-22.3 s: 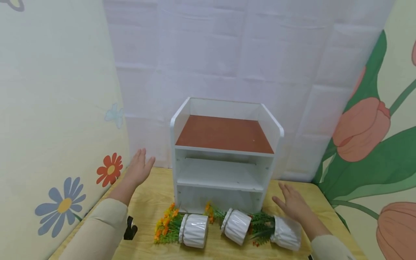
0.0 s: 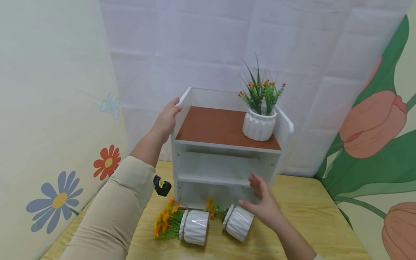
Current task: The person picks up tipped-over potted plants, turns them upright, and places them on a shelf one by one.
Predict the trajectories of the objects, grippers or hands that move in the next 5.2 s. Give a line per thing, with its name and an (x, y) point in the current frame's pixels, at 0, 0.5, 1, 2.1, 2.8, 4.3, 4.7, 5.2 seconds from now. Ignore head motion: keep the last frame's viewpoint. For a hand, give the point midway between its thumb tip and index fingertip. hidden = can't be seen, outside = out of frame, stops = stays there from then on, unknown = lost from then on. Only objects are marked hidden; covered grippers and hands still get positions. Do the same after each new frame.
white pot with a few yellow and orange flowers: (237, 222) (237, 222) (237, 222) (236, 220) (237, 221) (248, 221) (252, 224) (258, 230)
right hand: (238, 186) (233, 202) (227, 208) (222, 216) (222, 218) (241, 220) (246, 222) (253, 227)

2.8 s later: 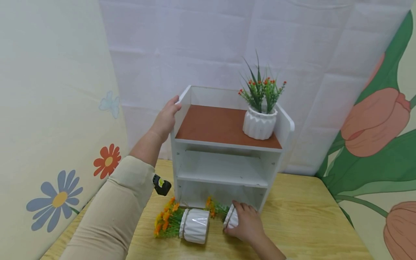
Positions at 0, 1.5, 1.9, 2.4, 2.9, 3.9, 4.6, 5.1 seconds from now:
white pot with a few yellow and orange flowers: (237, 220) (248, 221) (252, 223) (259, 229) (259, 231) (258, 232) (255, 227) (256, 217)
right hand: (222, 217) (241, 219) (246, 222) (253, 226) (253, 227) (251, 229) (249, 223) (250, 214)

